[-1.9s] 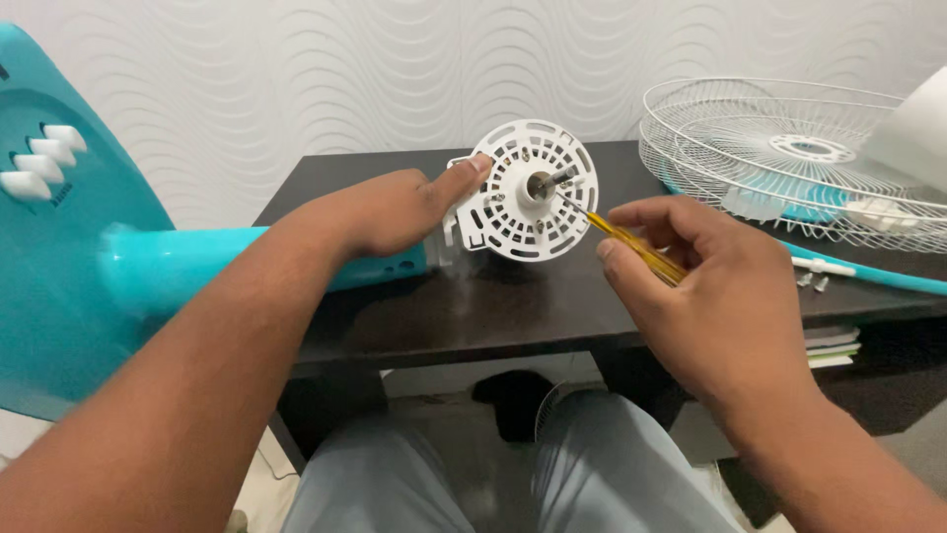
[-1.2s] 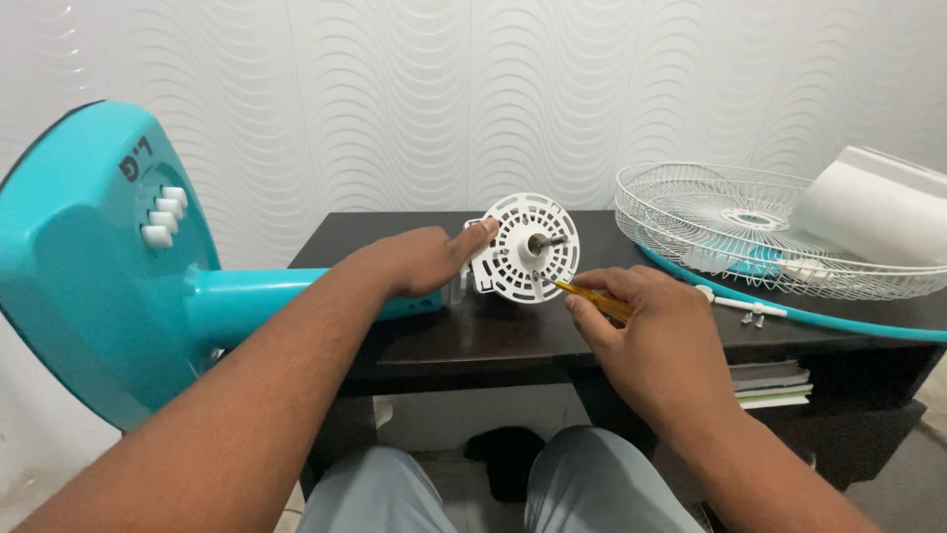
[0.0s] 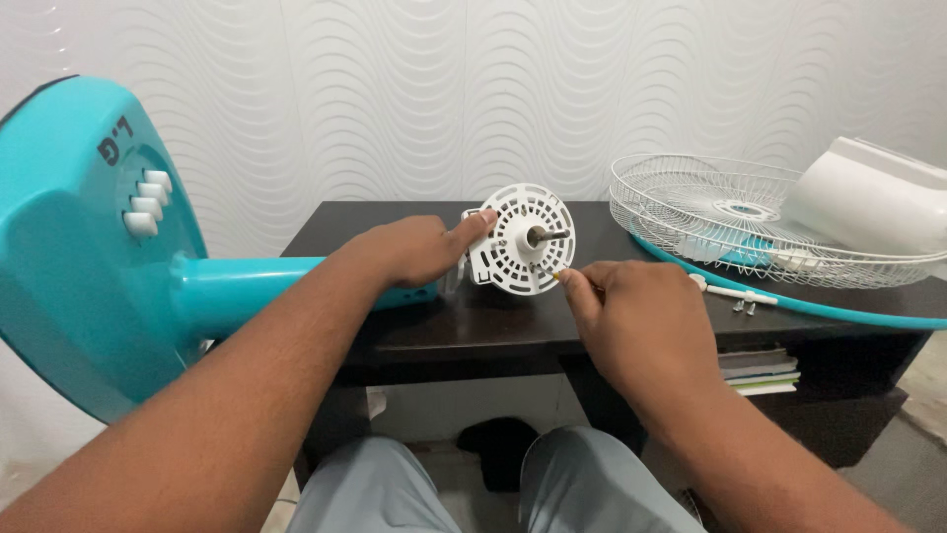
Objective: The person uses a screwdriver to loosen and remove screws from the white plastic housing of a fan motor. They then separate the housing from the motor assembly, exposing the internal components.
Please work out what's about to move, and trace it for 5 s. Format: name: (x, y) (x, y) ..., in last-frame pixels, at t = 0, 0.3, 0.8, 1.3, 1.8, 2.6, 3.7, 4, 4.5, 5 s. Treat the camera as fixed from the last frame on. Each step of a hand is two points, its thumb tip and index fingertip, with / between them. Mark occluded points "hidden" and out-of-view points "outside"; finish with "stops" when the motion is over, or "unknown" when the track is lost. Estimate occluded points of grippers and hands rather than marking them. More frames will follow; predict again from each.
yellow-handled screwdriver: (559, 275) (579, 292) (559, 292) (553, 300) (552, 312) (560, 323) (559, 308) (557, 304) (558, 304) (565, 300)
left hand: (495, 215)/(448, 276) (498, 216)/(441, 281) (503, 223)/(446, 273) (507, 231)/(447, 283) (515, 250)/(448, 279) (514, 253)/(441, 281) (518, 246)/(442, 285) stops
right hand: (563, 282)/(581, 290) (575, 296)/(590, 284) (566, 290)/(559, 310) (567, 301)/(555, 326) (552, 337)/(565, 327) (556, 333)/(567, 322) (562, 294)/(549, 304) (558, 322)/(576, 328) (561, 295)/(565, 318) (571, 314)/(586, 325)

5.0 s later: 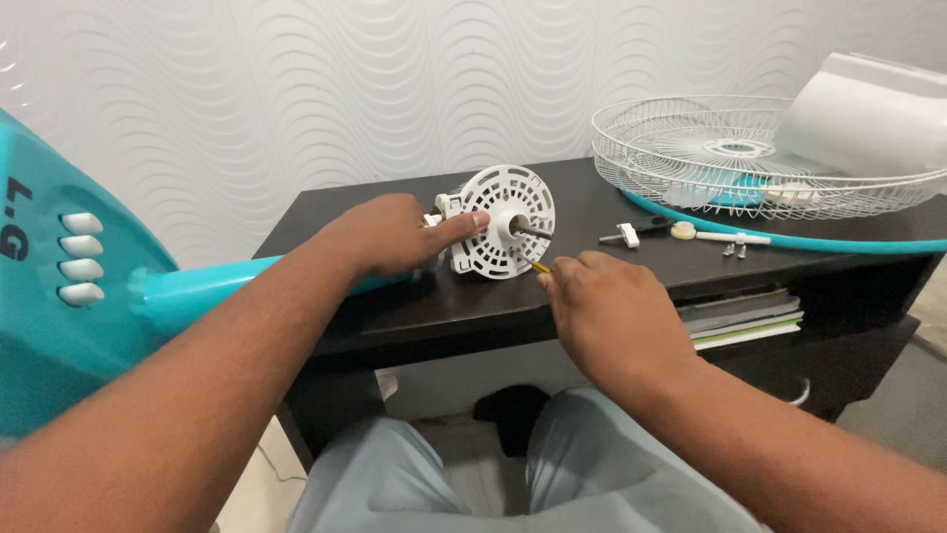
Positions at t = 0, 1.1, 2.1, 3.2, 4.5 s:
right hand: (549, 283)/(566, 292) (562, 257)/(542, 274) (562, 264)/(558, 281) (553, 270)/(569, 289) (552, 260)/(535, 282)

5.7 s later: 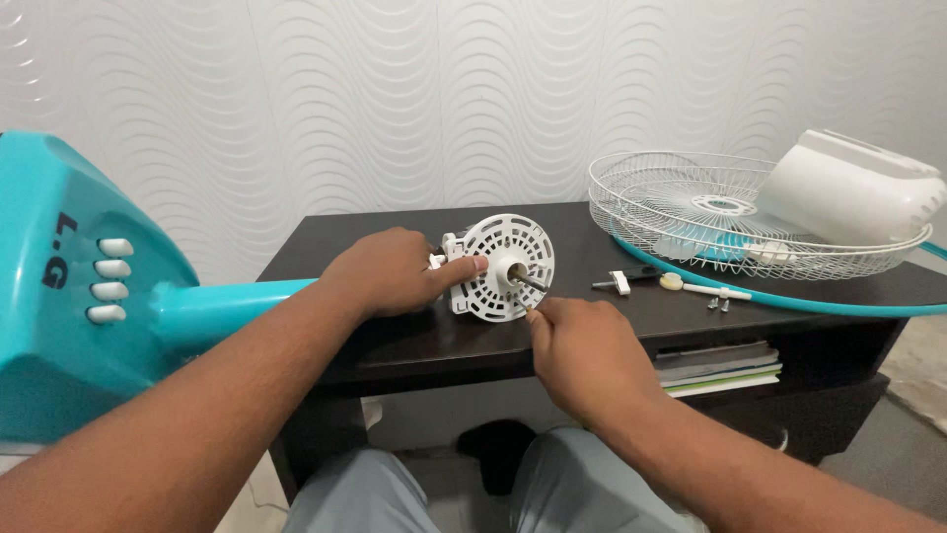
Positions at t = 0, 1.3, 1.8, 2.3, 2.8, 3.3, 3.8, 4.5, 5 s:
yellow-handled screwdriver: (531, 311) (531, 310) (525, 313) (611, 261) (564, 245) (567, 262) (565, 267) (563, 274) (562, 315)
teal table fan body with motor: (237, 311) (236, 306) (234, 309) (249, 292) (266, 249) (245, 258) (271, 234) (354, 179) (394, 154)
left hand: (483, 269)/(422, 294) (482, 263)/(411, 294) (475, 265)/(412, 298) (472, 262)/(419, 279) (465, 240)/(412, 240) (394, 310)/(378, 255) (379, 279)/(389, 236) (430, 226)/(439, 190) (463, 204)/(475, 164)
right hand: (529, 305)/(539, 324) (535, 312)/(540, 330) (537, 309)/(533, 319) (611, 265)/(592, 289) (528, 256)/(544, 236) (533, 270)/(542, 268) (537, 294)/(547, 281) (547, 312)/(548, 296) (563, 334)/(589, 330)

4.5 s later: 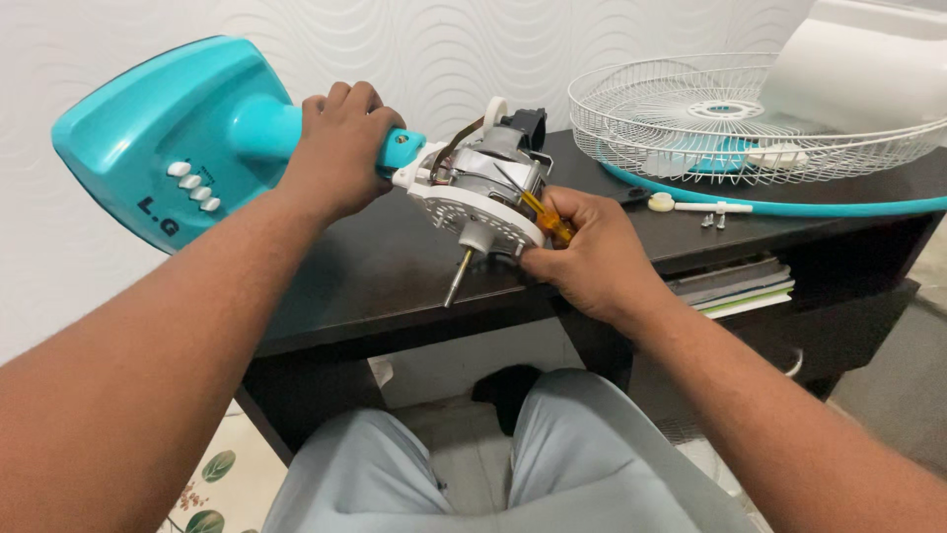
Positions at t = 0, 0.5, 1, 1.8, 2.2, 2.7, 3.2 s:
yellow-handled screwdriver: (540, 212) (536, 259) (458, 315) (574, 237) (517, 211) (508, 218) (540, 235)
teal table fan body with motor: (289, 130) (318, 91) (351, 113) (282, 141) (279, 140) stops
left hand: (396, 178)/(398, 134) (424, 146)/(427, 96) (402, 169)/(427, 168) (315, 143)/(403, 155) (318, 144)/(404, 155) (320, 147)/(403, 160) (322, 146)/(409, 163)
right hand: (525, 257)/(525, 240) (540, 280)/(568, 273) (483, 320)/(496, 307) (528, 239)/(560, 229) (521, 215)/(529, 203) (503, 226)/(527, 215) (508, 219)/(525, 200)

